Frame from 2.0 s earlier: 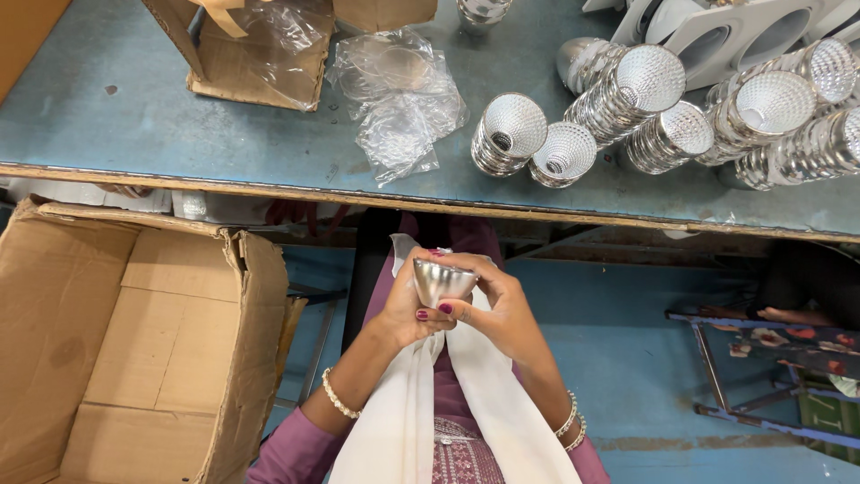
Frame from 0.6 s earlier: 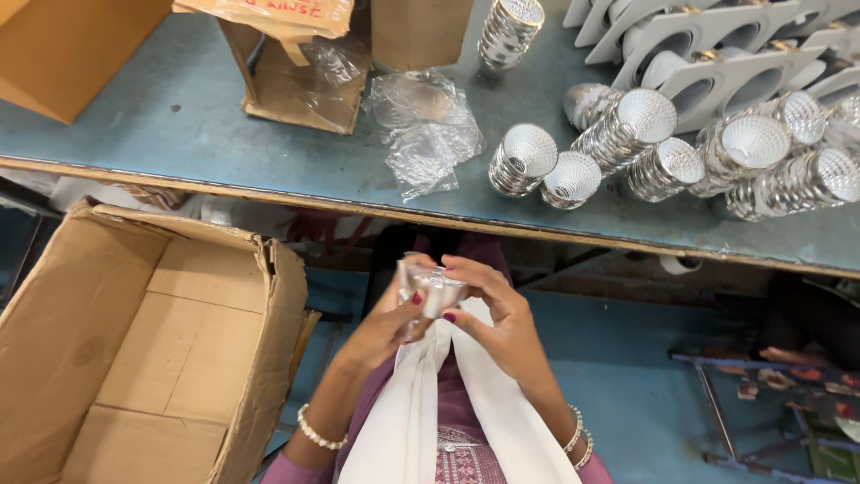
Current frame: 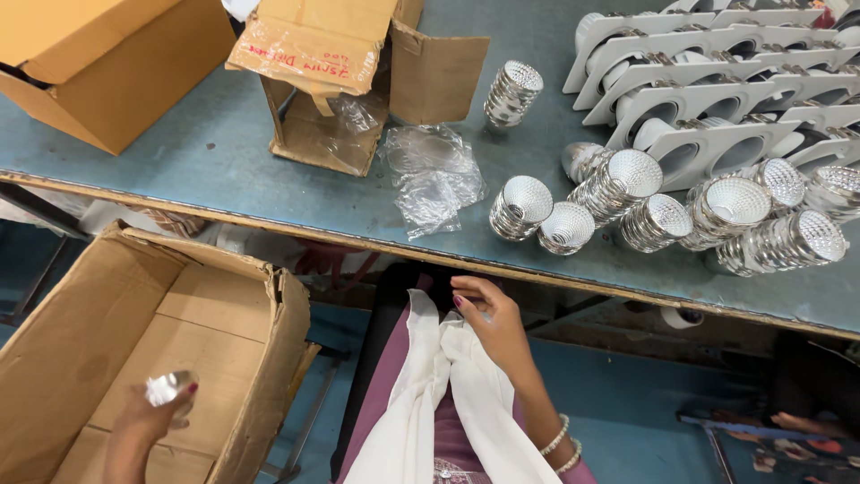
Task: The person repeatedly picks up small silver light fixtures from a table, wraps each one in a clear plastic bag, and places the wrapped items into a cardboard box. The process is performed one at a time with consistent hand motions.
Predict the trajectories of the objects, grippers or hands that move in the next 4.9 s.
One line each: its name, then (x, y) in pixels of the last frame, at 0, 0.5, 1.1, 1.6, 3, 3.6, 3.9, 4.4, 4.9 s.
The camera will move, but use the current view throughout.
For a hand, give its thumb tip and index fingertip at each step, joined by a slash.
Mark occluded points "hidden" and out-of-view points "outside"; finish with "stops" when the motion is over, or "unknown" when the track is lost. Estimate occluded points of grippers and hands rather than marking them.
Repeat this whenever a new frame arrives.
silver reflector cup: (168, 389) (218, 393) stops
silver reflector cup: (527, 200) (527, 200) (527, 200) (527, 200) (527, 200) (527, 200) (527, 200) (528, 200) (487, 250)
clear round lens: hidden hidden (425, 210) (407, 219) (441, 248) (448, 251) (458, 247) (423, 249) (446, 254)
crumpled clear plastic wrappers: (248, 359) (145, 393) (348, 243) (346, 238) (383, 254) (398, 261) (440, 251) (407, 256) (428, 261)
clear plastic bag: (427, 206) (426, 201) (424, 210) (405, 219) (399, 286) hidden hidden hidden hidden
left hand: (199, 383)/(155, 387) (170, 377)/(169, 396) (365, 239)/(372, 223) (379, 232)/(378, 245) (416, 245)/(416, 257) (435, 251)/(433, 262) (463, 247)/(475, 237) (431, 250)/(442, 246) (447, 258)/(459, 233)
right hand: (458, 299)/(454, 277) (411, 220)/(435, 191) (440, 198)/(438, 190) (439, 240)/(441, 235) (474, 286)/(467, 294) (474, 276)/(493, 252) (488, 250)/(514, 189) (516, 230)/(523, 174) (485, 286)/(487, 213)

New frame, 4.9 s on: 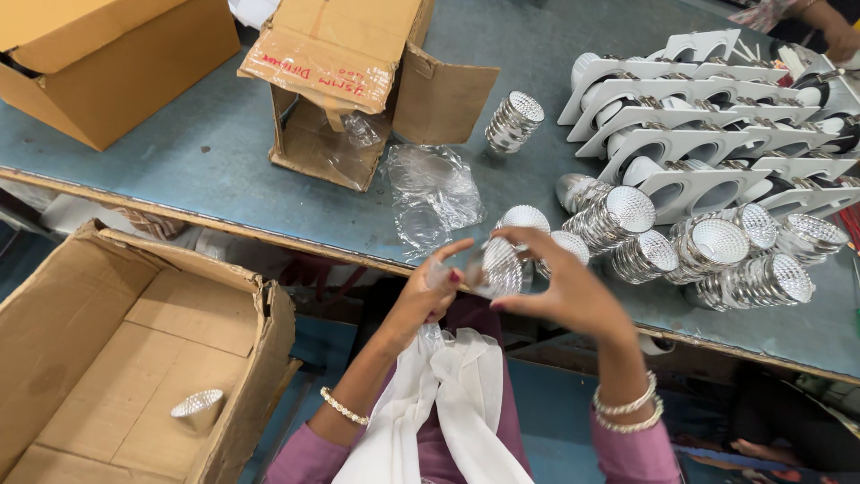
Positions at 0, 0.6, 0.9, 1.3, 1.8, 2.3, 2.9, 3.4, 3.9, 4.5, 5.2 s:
silver reflector cup: (494, 268) (460, 309) (462, 318) (449, 316) (452, 316) (453, 317) (438, 310) (429, 321) (379, 299) (221, 355) (239, 356)
clear round lens: (454, 269) (496, 307) (492, 302) (471, 316) (471, 316) (471, 317) (442, 307) (437, 310) (379, 286) hidden hidden
clear round lens: hidden hidden hidden hidden hidden hidden hidden hidden hidden (424, 219) (426, 239)
crumpled clear plastic wrappers: (435, 276) (425, 305) (427, 319) (417, 324) (415, 327) (417, 329) (415, 356) (409, 384) (356, 347) (366, 321) (377, 295)
left hand: (457, 274)/(467, 248) (458, 327)/(463, 279) (460, 340)/(464, 292) (460, 347)/(457, 289) (453, 342)/(452, 291) (454, 343)/(453, 292) (416, 297)/(436, 284) (407, 284)/(431, 339) (350, 285)/(374, 297) (228, 330)/(193, 362) (396, 286)/(409, 294)
right hand: (497, 305)/(501, 232) (518, 307)/(507, 287) (481, 332)/(503, 266) (470, 348)/(489, 281) (462, 353)/(472, 281) (462, 354)/(470, 283) (429, 341)/(440, 293) (431, 345)/(430, 295) (469, 301)/(464, 286) (416, 246)/(438, 214) (438, 272)/(439, 265)

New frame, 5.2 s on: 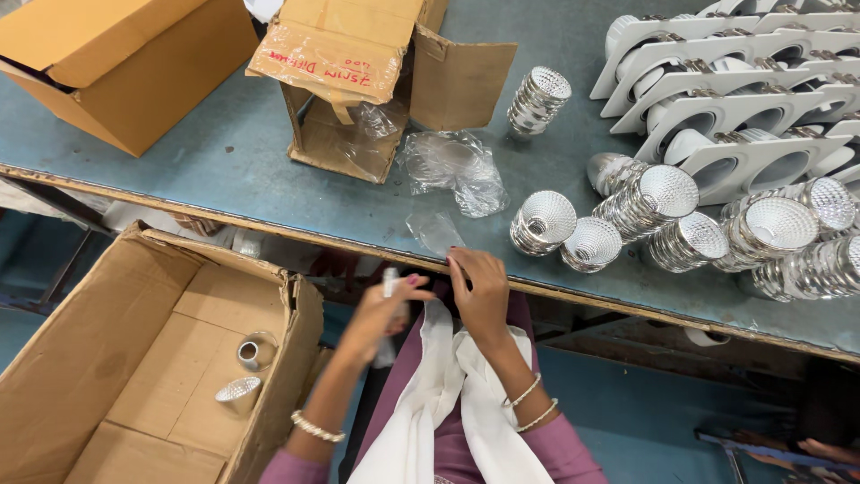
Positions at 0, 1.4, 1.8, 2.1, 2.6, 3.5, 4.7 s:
silver reflector cup: (548, 218) (548, 218) (548, 218) (548, 218) (548, 218) (550, 214) (489, 307)
clear round lens: (437, 233) (453, 296) (533, 273) (532, 278) (515, 286) (451, 258) (505, 310)
crumpled clear plastic wrappers: (390, 289) (412, 298) (392, 266) (451, 272) (497, 291) (438, 260) (442, 290)
clear plastic bag: (437, 233) (449, 298) (416, 280) hidden hidden hidden hidden
left hand: (407, 280)/(423, 288) (437, 293)/(419, 309) (410, 272)/(408, 266) (473, 270)/(475, 266) (527, 287)/(521, 275) (465, 253)/(467, 247) (482, 309)/(492, 272)
right hand: (450, 266)/(451, 259) (473, 293)/(471, 292) (565, 279)/(560, 275) (565, 280)/(561, 276) (540, 262)/(585, 216) (533, 241)/(555, 186) (495, 362)/(499, 270)

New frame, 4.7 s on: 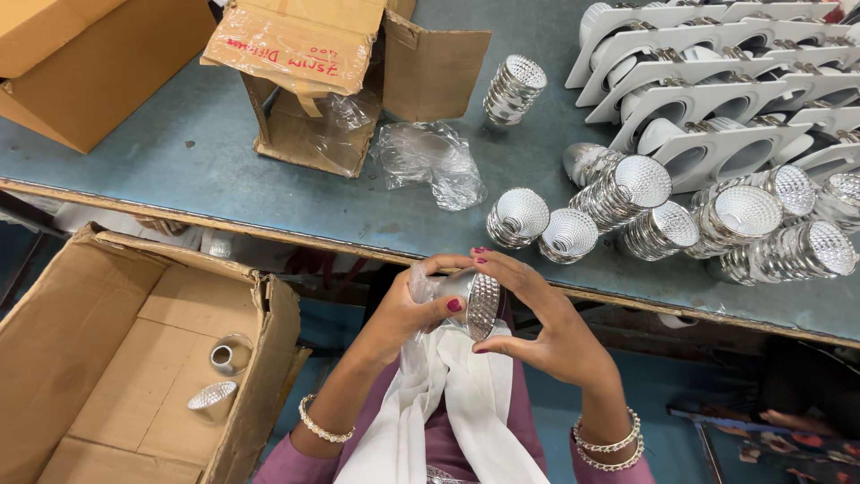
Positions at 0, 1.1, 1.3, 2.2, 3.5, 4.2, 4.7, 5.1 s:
silver reflector cup: (469, 302) (449, 281) (442, 283) (284, 251) (122, 373) stops
clear round lens: (485, 305) (453, 279) (448, 281) (298, 245) hidden hidden hidden hidden
clear round lens: hidden hidden hidden hidden (412, 143) (402, 234) (412, 251) (418, 284)
crumpled clear plastic wrappers: (421, 286) (417, 309) (418, 303) (258, 306) (176, 325) (384, 290) (372, 302) (355, 295)
clear plastic bag: (423, 151) (423, 151) (423, 151) (423, 151) (405, 144) (396, 231) (412, 238) (406, 259)
left hand: (462, 305)/(471, 267) (428, 268)/(439, 250) (436, 280)/(440, 260) (273, 264)/(280, 257) (210, 307)/(203, 289) (410, 285)/(414, 279) (401, 288)/(411, 288) (394, 281)/(398, 280)
right hand: (477, 357)/(478, 265) (434, 310)/(448, 268) (438, 311)/(449, 272) (445, 313)/(453, 268) (412, 160)/(423, 157) (439, 259)/(440, 253) (428, 296)/(425, 295) (447, 307)/(445, 306)

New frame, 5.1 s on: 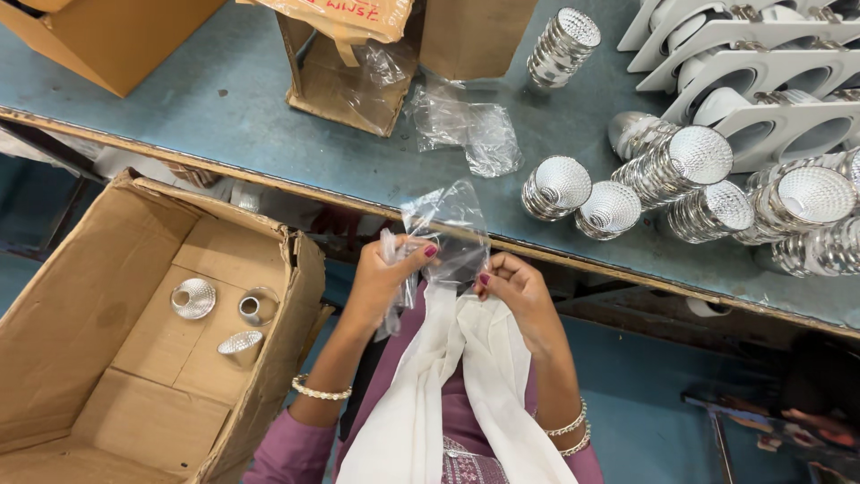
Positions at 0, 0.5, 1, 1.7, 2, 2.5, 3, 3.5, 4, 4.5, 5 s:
silver reflector cup: (562, 183) (562, 183) (562, 183) (562, 183) (562, 183) (562, 183) (565, 177) (483, 254) (471, 281) (469, 291) (440, 269)
clear round lens: (456, 255) (475, 262) (472, 268) (456, 268) (460, 263) (448, 262) (469, 258) (492, 254) (485, 280) (482, 292) (446, 266)
crumpled clear plastic wrappers: (391, 262) (341, 241) (408, 274) (396, 274) (397, 273) (413, 268) (400, 276) (424, 284) (411, 294) (412, 300) (402, 300)
clear plastic bag: (446, 229) (375, 244) hidden hidden hidden hidden hidden hidden hidden hidden hidden
left hand: (431, 250)/(434, 249) (365, 234)/(361, 222) (443, 265)/(447, 272) (433, 261)/(431, 270) (435, 264)/(431, 274) (455, 265)/(452, 268) (438, 266)/(424, 279) (456, 268)/(459, 239) (453, 288)/(458, 254) (454, 297)/(460, 261) (422, 256)/(443, 225)
right hand: (483, 280)/(481, 279) (495, 280)/(495, 278) (501, 280)/(497, 268) (525, 276)/(467, 265) (517, 269)/(513, 263) (501, 243)/(549, 183) (544, 203)/(584, 152) (481, 298)/(487, 216) (471, 337)/(471, 237) (472, 349)/(467, 247) (439, 314)/(439, 244)

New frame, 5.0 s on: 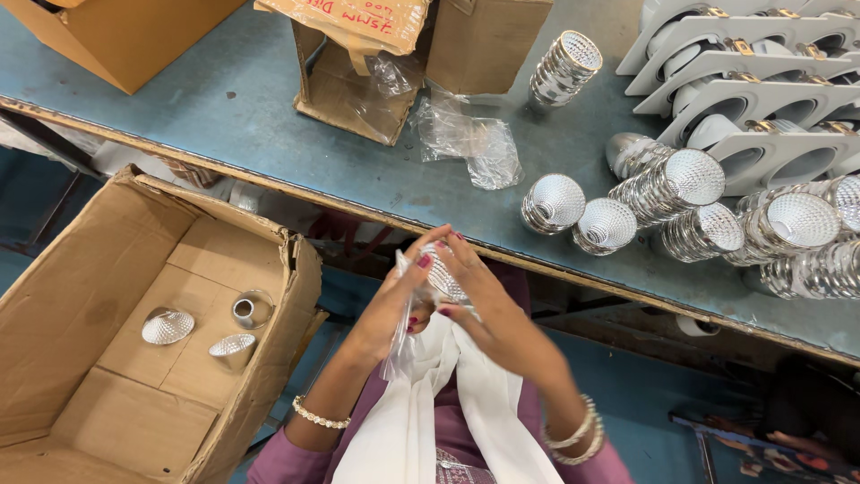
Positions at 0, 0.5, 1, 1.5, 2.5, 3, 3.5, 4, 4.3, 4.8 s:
silver reflector cup: (443, 273) (446, 275) (448, 275) (450, 286) (170, 327) (160, 337) (186, 355) stops
clear round lens: (449, 270) (450, 271) (452, 271) (453, 273) (170, 327) (160, 336) hidden hidden hidden hidden
crumpled clear plastic wrappers: (403, 302) (414, 306) (418, 309) (399, 342) (153, 389) (178, 360) (292, 260) (397, 250) (402, 256) (404, 260)
clear plastic bag with lens: hidden hidden hidden (471, 134) (471, 134) (469, 135) (463, 211) (466, 237) (465, 238) (473, 245)
left hand: (426, 259)/(447, 230) (431, 259)/(443, 236) (445, 269)/(448, 244) (417, 250)/(447, 306) (200, 334)/(182, 340) (189, 343)/(177, 342) (317, 234)/(322, 223) (424, 227)/(414, 243) (429, 233)/(423, 246) (433, 239)/(426, 255)
right hand: (439, 318)/(442, 248) (430, 303)/(442, 257) (438, 298)/(444, 261) (444, 314)/(436, 267) (463, 194)/(465, 176) (445, 140)/(468, 123) (473, 201)/(475, 175) (497, 267)/(497, 262) (498, 266)/(499, 264) (503, 264)/(493, 252)

